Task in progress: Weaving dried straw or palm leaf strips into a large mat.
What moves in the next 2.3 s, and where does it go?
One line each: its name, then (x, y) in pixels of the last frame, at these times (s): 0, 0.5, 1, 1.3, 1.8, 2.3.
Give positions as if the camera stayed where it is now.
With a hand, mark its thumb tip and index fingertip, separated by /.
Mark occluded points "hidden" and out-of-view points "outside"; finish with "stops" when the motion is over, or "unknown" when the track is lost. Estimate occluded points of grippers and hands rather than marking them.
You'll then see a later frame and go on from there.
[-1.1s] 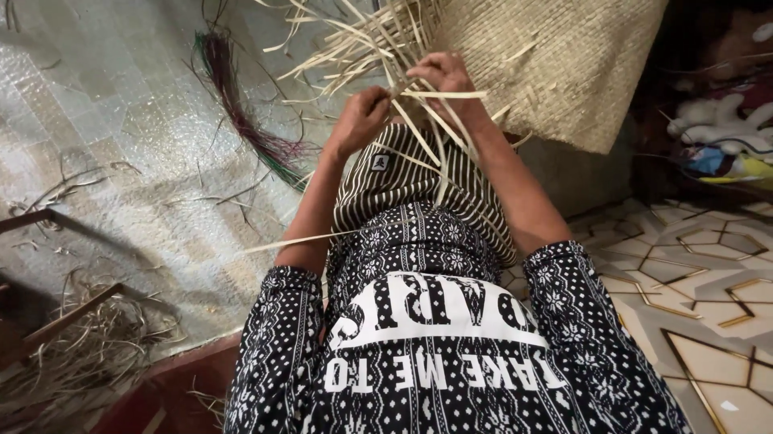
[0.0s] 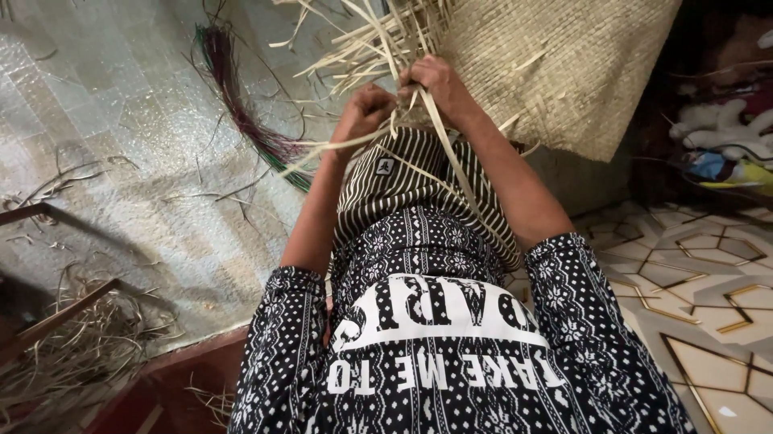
left hand: (394, 106)/(398, 111) (395, 103)/(403, 107) (398, 101)/(403, 105) (404, 102)/(408, 101) (406, 96)/(410, 98) (412, 101)/(416, 101)
right hand: (398, 87)/(402, 87) (390, 104)/(401, 90) (406, 108)/(406, 102) (389, 120)/(399, 85) (433, 87)/(436, 82) (408, 86)/(412, 80)

